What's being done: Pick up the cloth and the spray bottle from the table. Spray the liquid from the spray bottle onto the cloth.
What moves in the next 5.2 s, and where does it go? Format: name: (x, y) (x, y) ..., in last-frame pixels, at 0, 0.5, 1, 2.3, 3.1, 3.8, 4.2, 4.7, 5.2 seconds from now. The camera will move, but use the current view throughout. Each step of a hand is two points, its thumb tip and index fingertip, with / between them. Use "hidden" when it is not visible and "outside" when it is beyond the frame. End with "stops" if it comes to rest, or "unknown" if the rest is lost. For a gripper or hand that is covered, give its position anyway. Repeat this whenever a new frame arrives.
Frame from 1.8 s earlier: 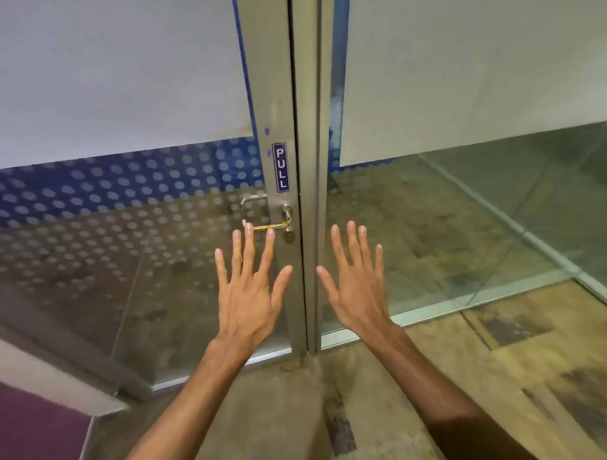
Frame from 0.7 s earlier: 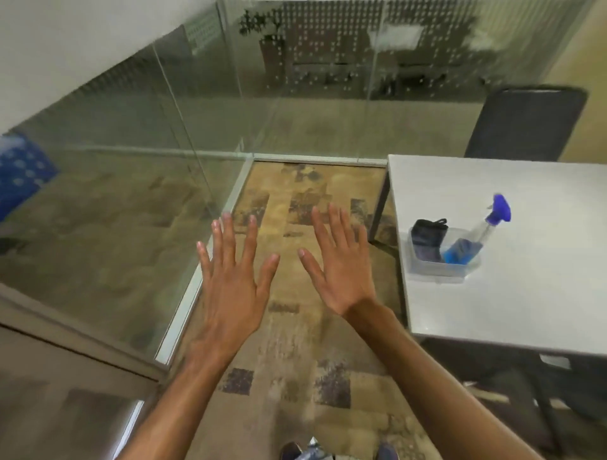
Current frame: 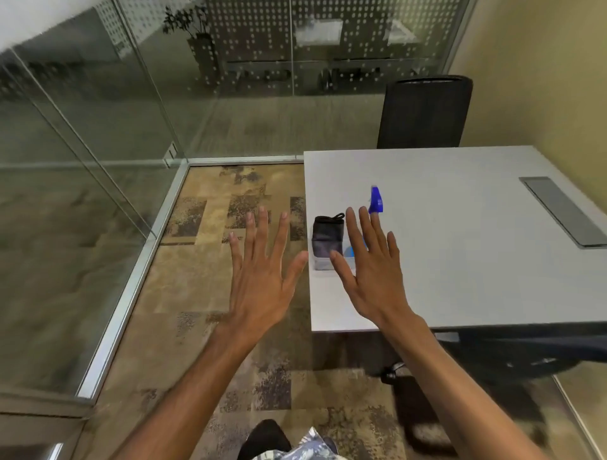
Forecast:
dark gray microfiber cloth: (327, 237) (327, 237) (327, 237) (327, 244) (326, 204) (331, 205) (321, 219) (321, 219) (320, 207)
spray bottle with blue nozzle: (370, 218) (370, 218) (370, 218) (370, 218) (370, 218) (370, 218) (370, 218) (366, 223) (381, 198)
left hand: (300, 253)/(280, 212) (334, 235)/(315, 194) (330, 224)/(315, 187) (322, 229)/(326, 222) (319, 180)/(323, 178) (333, 193)/(333, 200) (325, 214)/(320, 206) (327, 214)/(319, 206) (324, 201)/(319, 194)
right hand: (335, 250)/(353, 211) (363, 232)/(383, 200) (345, 210)/(362, 193) (336, 246)/(342, 246) (332, 210)/(337, 209) (336, 204)/(335, 202) (371, 225)/(378, 229) (362, 205)/(369, 196) (375, 162)/(375, 166)

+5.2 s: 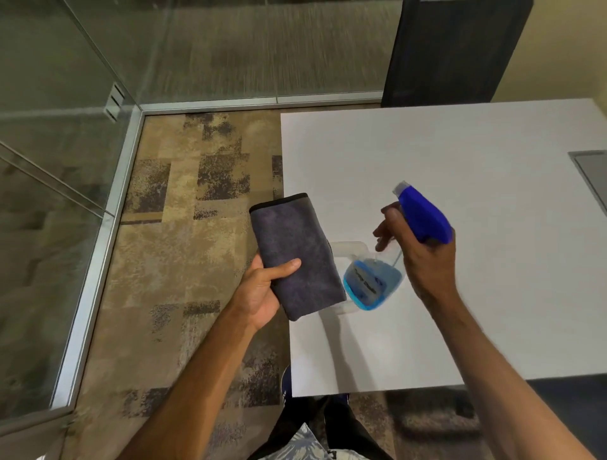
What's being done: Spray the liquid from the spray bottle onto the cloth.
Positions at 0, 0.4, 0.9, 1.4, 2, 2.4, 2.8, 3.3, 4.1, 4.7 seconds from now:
dark gray microfiber cloth: (297, 256) (310, 242) (319, 239) (320, 233) (320, 227) (318, 220) (313, 218) (281, 232) (281, 264) (299, 266)
spray bottle with blue nozzle: (394, 258) (385, 310) (365, 322) (365, 331) (371, 346) (377, 359) (402, 345) (388, 260) (360, 264) (370, 264)
left hand: (300, 264)/(294, 237) (310, 248)/(300, 215) (323, 253)/(317, 219) (323, 250)/(319, 214) (318, 238)/(316, 206) (314, 227)/(311, 197) (307, 224)/(306, 190) (248, 205)/(270, 196) (253, 238)/(273, 230) (270, 239)/(292, 231)
right hand: (389, 211)/(387, 213) (374, 240)/(363, 242) (339, 258)/(348, 273) (343, 266)/(350, 275) (346, 284)/(355, 288) (355, 296)/(362, 306) (381, 286)/(386, 293) (386, 221)/(386, 212) (353, 239)/(364, 225) (355, 256)/(387, 224)

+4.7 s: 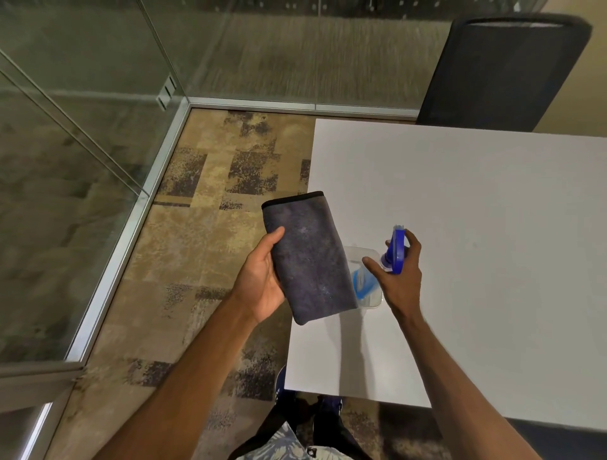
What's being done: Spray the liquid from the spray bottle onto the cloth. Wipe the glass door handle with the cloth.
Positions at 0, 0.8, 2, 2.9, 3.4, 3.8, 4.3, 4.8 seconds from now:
dark gray microfiber cloth: (308, 257) (318, 285) outside outside outside hidden hidden outside
spray bottle with blue nozzle: (378, 270) (403, 273) hidden hidden hidden hidden hidden hidden
left hand: (285, 227)/(307, 224) (285, 243)/(312, 238) outside unknown
right hand: (365, 260)/(401, 234) (359, 316)/(352, 274) outside outside outside unknown

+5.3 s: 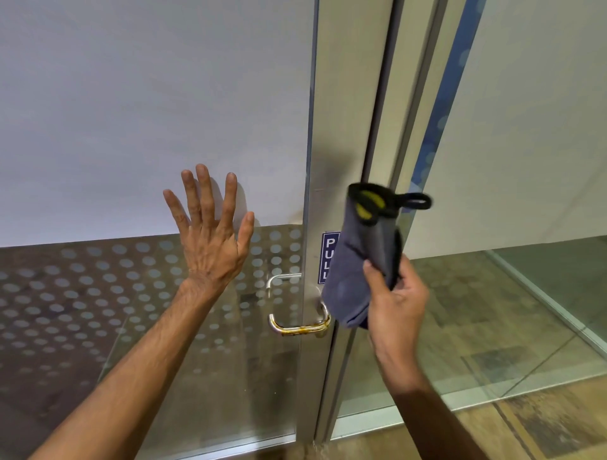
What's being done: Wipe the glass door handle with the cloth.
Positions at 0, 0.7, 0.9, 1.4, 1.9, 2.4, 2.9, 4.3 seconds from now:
dark gray microfiber cloth: (364, 254) (322, 226) (321, 259) (348, 279) (326, 180) (317, 263) (308, 309) (334, 330)
left hand: (246, 208)/(221, 172) (246, 207)/(219, 170) (246, 206)/(218, 169) (248, 207)/(218, 170) (239, 208)/(208, 171) (236, 211)/(206, 175) (241, 214)/(212, 179) (238, 222)/(210, 189)
right hand: (367, 262)/(374, 246) (337, 254)/(321, 220) (335, 287)/(318, 255) (353, 283)/(358, 253) (342, 214)/(331, 172) (327, 296)/(305, 262) (342, 324)/(314, 290) (357, 334)/(347, 320)

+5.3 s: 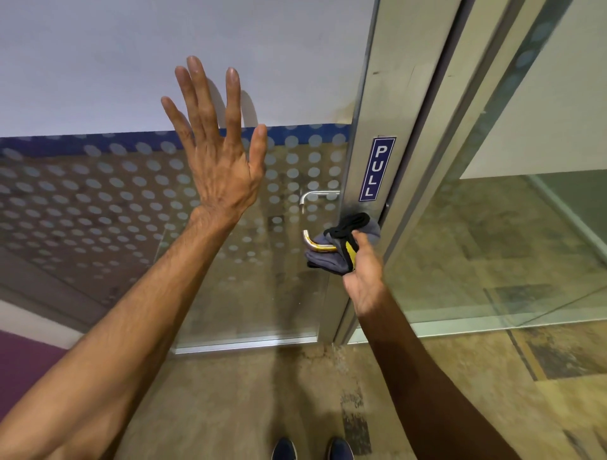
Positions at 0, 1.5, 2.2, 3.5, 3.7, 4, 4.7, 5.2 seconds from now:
dark gray microfiber cloth: (341, 244) (321, 287) (319, 240) (354, 236) (360, 236) (381, 238) (373, 267) (351, 250)
left hand: (258, 115)/(222, 71) (256, 110)/(222, 71) (257, 110)/(223, 67) (257, 109)/(218, 67) (252, 111)/(215, 58) (258, 109)/(219, 67) (255, 107)/(215, 62) (255, 108)/(214, 60)
right hand: (349, 234)/(344, 237) (333, 284)/(326, 277) (286, 260)/(311, 225) (350, 253)/(341, 250) (353, 255)/(345, 250) (375, 255)/(364, 250) (386, 255)/(379, 253) (350, 228)/(354, 235)

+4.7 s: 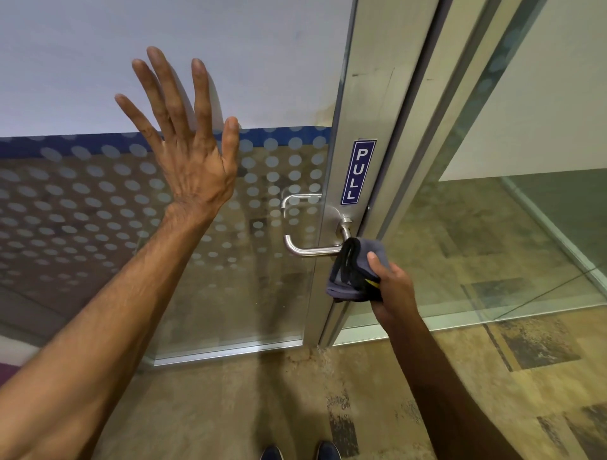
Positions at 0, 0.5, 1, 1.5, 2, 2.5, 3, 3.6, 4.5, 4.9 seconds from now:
dark gray microfiber cloth: (357, 270) (334, 253) (327, 249) (310, 248) (293, 253) (262, 251) (244, 263) (274, 286) (262, 283) (249, 313)
left hand: (231, 109)/(187, 60) (231, 110)/(185, 58) (231, 111)/(187, 59) (233, 112)/(192, 61) (230, 113)/(189, 64) (226, 114)/(188, 67) (229, 116)/(187, 64) (223, 119)/(180, 60) (219, 267)/(227, 259) (203, 291)/(212, 287)
right hand: (369, 258)/(362, 257) (333, 232)/(337, 238) (341, 237)/(327, 226) (321, 240)/(320, 235) (296, 247)/(306, 247) (266, 246)/(276, 243) (251, 253)/(248, 251) (296, 251)/(266, 254) (319, 233)/(261, 250) (281, 316)/(277, 296)

